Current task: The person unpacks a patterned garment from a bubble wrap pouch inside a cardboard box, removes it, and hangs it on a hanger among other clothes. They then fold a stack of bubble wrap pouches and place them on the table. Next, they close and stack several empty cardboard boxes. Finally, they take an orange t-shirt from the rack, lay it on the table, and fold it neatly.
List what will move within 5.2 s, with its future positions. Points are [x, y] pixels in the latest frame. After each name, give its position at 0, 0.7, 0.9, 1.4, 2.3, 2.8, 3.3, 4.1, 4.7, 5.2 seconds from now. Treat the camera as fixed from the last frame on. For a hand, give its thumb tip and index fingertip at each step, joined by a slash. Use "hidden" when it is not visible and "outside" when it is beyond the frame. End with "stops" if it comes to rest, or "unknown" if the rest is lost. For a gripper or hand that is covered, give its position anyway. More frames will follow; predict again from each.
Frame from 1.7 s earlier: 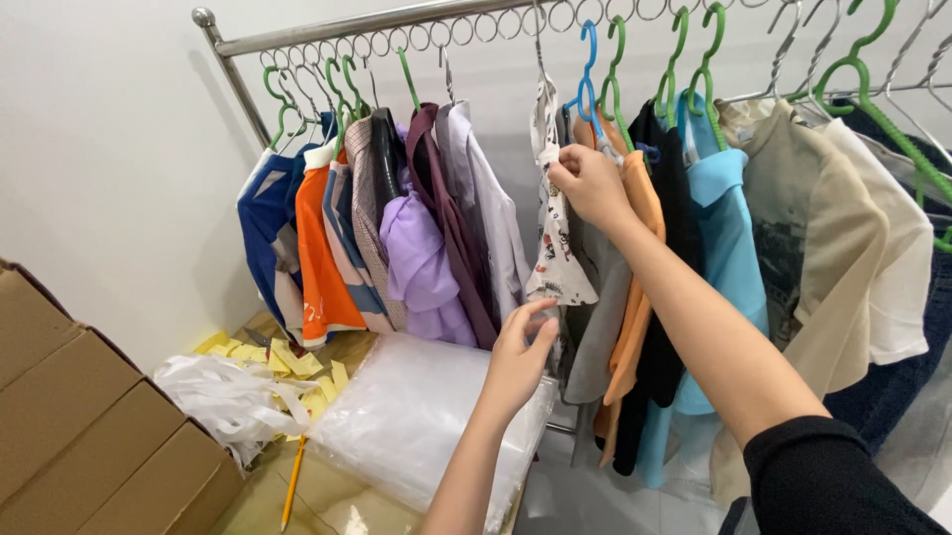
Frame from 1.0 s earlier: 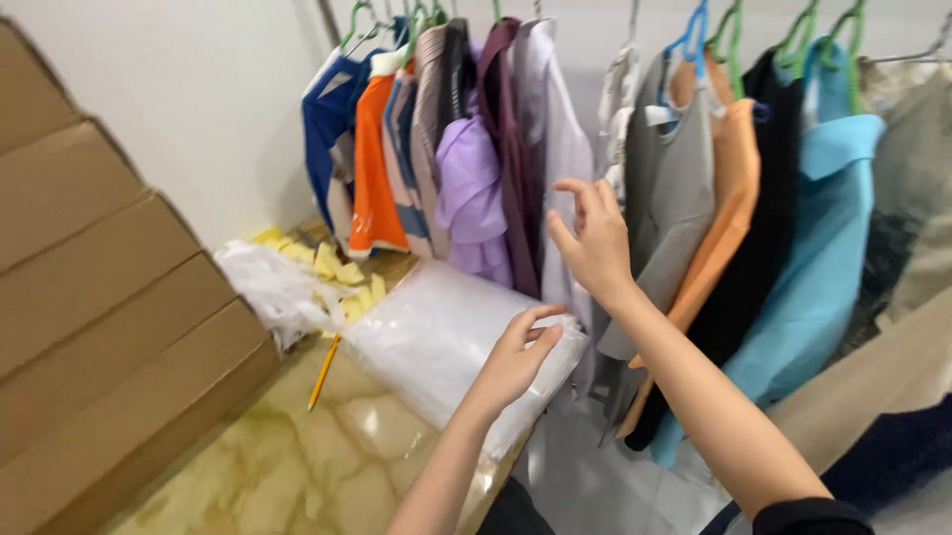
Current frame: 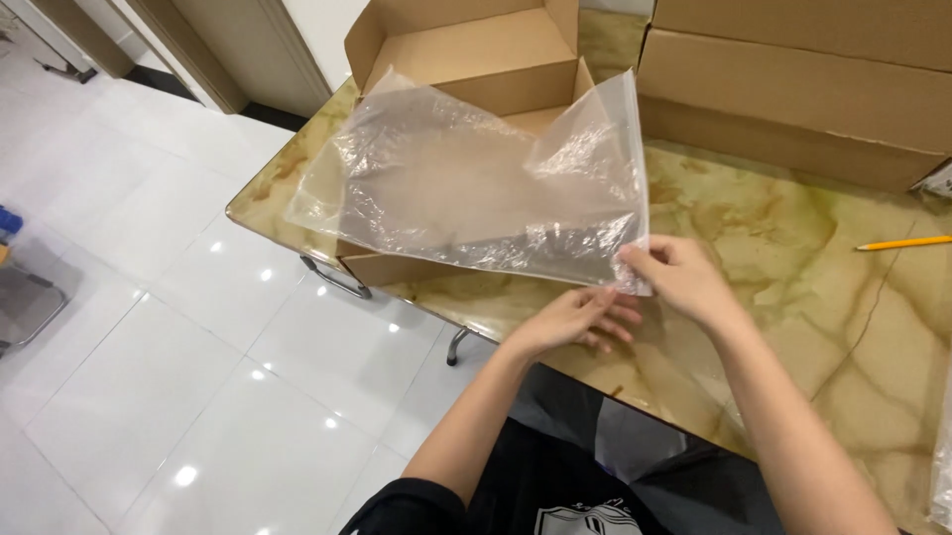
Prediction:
clear plastic zip pouch: [483, 186] [556, 203] [534, 213] [541, 239] [547, 251] [566, 253] [546, 268] [561, 245] [539, 276] [514, 225]
left hand: [616, 284]/[630, 304] [361, 233]/[370, 212] [333, 247]/[355, 239] [329, 281]/[368, 281] [336, 285]/[357, 310] [387, 303]/[386, 335] [387, 287]/[416, 302] [381, 143]/[389, 152] [361, 152]/[379, 155] [254, 104]/[278, 115]
right hand: [626, 251]/[624, 262] [729, 263]/[711, 264] [701, 279]/[686, 279] [710, 290]/[701, 306] [729, 304]/[722, 304] [758, 280]/[774, 269] [389, 356]/[374, 335] [497, 309]/[493, 271] [712, 186]/[706, 191] [709, 184]/[702, 193]

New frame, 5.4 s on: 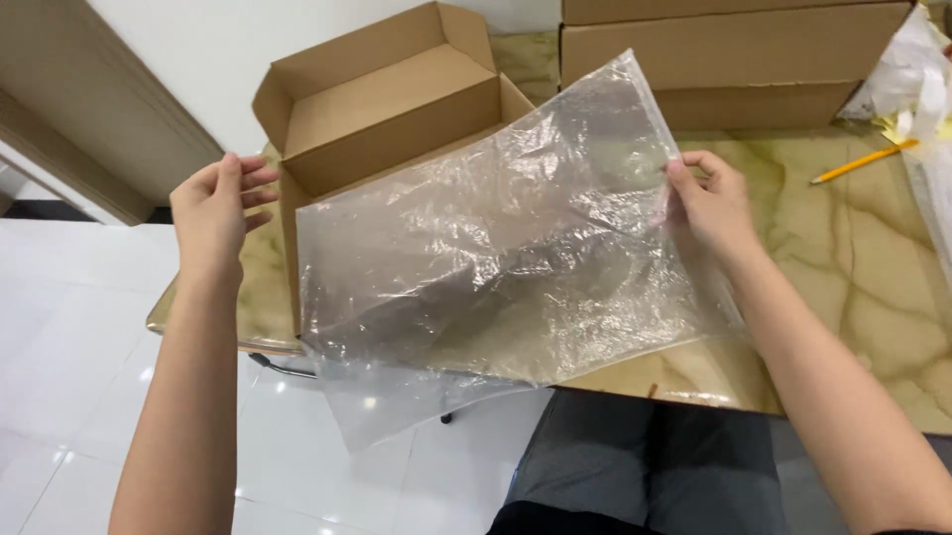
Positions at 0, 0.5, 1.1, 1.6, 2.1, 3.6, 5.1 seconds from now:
clear plastic zip pouch: [509, 256] [522, 285] [565, 300] [564, 291] [615, 276] outside outside
left hand: [230, 157]/[263, 166] [570, 192]/[580, 194] [509, 164]/[485, 160] [517, 190]/[504, 190] [524, 83]/[516, 103] [944, 35]/outside outside
right hand: [670, 165]/[662, 170] [724, 282]/[709, 282] [734, 342]/[712, 356] [617, 387]/[614, 353] [801, 278]/[815, 274] outside outside

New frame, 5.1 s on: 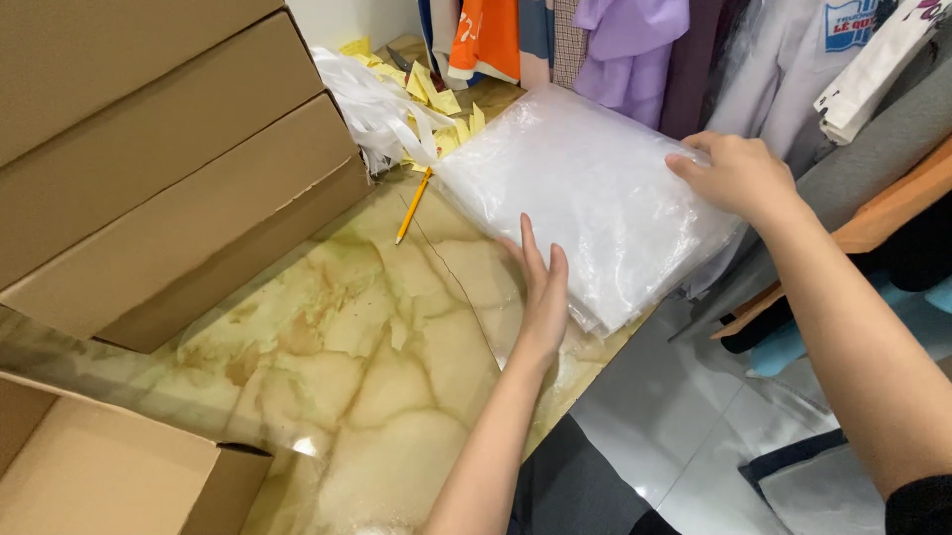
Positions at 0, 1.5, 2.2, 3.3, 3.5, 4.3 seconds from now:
left hand: [556, 243]/[519, 213] [568, 263]/[548, 231] [562, 138]/[563, 126] [560, 254]/[527, 217] [570, 271]/[517, 230] [541, 275]/[502, 236]
right hand: [673, 158]/[687, 146] [544, 171]/[551, 140] [555, 176]/[558, 148] [553, 164]/[560, 142] [564, 163]/[570, 145] [549, 260]/[558, 222]

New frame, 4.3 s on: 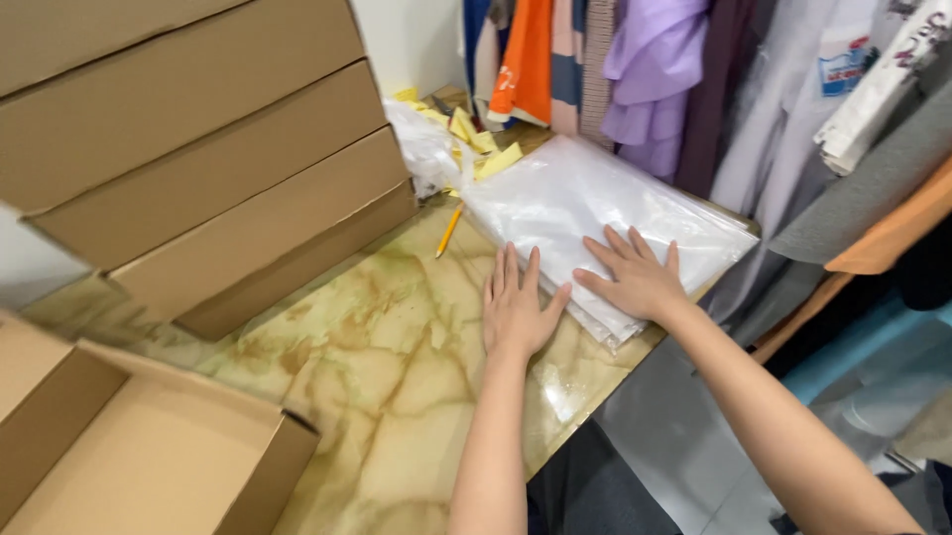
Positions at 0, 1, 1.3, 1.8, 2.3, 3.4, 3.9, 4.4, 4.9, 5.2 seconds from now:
brown cardboard mailer box: [134, 453] [108, 529] [130, 516] [134, 516] [118, 510] [27, 517] outside [111, 527] [40, 521] outside
left hand: [570, 283]/[535, 251] outside outside outside outside outside outside outside outside unknown
right hand: [577, 272]/[585, 242] [184, 413]/[155, 370] [156, 379]/[134, 334] [191, 362]/[168, 330] [172, 368]/[155, 337] [52, 346]/[44, 252] [164, 375]/[45, 380] [286, 443]/[250, 438] [196, 391]/[143, 325] [139, 328]/[106, 280]

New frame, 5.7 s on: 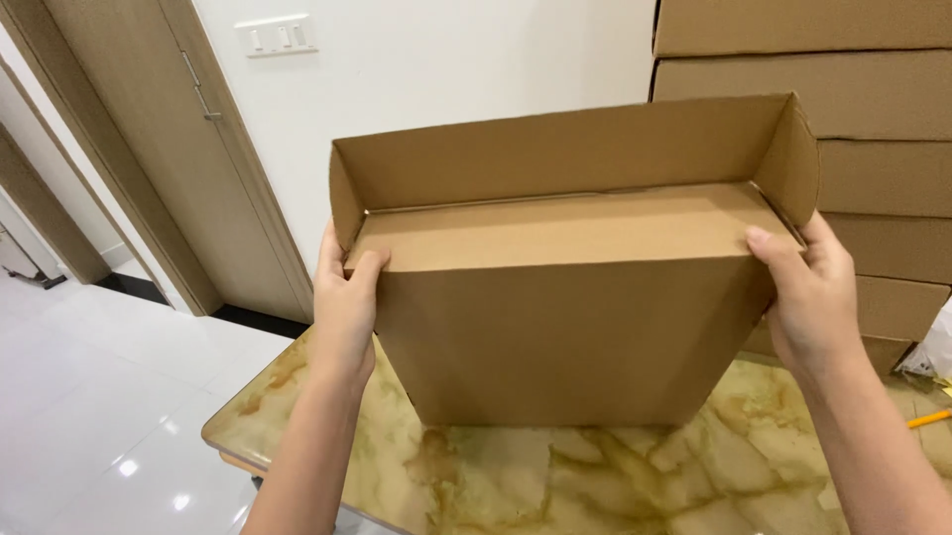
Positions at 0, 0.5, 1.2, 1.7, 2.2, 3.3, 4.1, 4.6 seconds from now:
brown cardboard mailer box: [562, 297] [562, 285] [561, 299] [562, 311] [568, 392] [549, 189] hidden outside
left hand: [382, 253]/[363, 201] [404, 220]/[400, 190] [381, 228]/[393, 209] [386, 246]/[388, 215] [360, 436]/[376, 395] [197, 320]/[193, 268] outside outside
right hand: [752, 235]/[760, 198] [742, 215]/[733, 168] [738, 214]/[739, 195] [749, 235]/[745, 198] [759, 415]/[760, 344] [790, 317]/outside unknown

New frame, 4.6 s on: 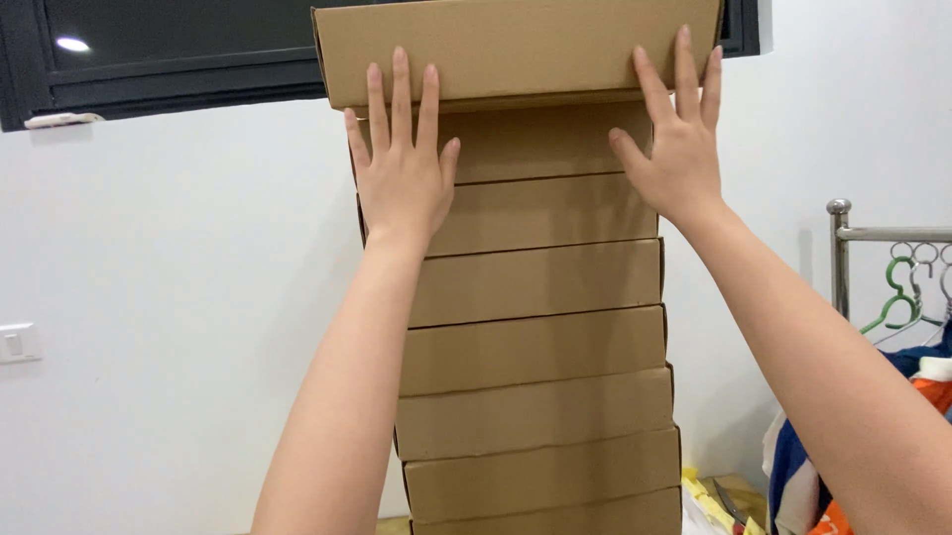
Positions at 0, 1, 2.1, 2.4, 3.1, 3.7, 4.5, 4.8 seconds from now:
left hand: [456, 140]/[430, 68] [465, 265]/[450, 232] [506, 444]/[488, 401] [539, 478]/[501, 426] [535, 473]/[505, 430] outside/[530, 506] outside outside
right hand: [617, 135]/[638, 51] [570, 252]/[582, 224] [549, 461]/[558, 417] [546, 501]/[561, 457] outside outside outside outside

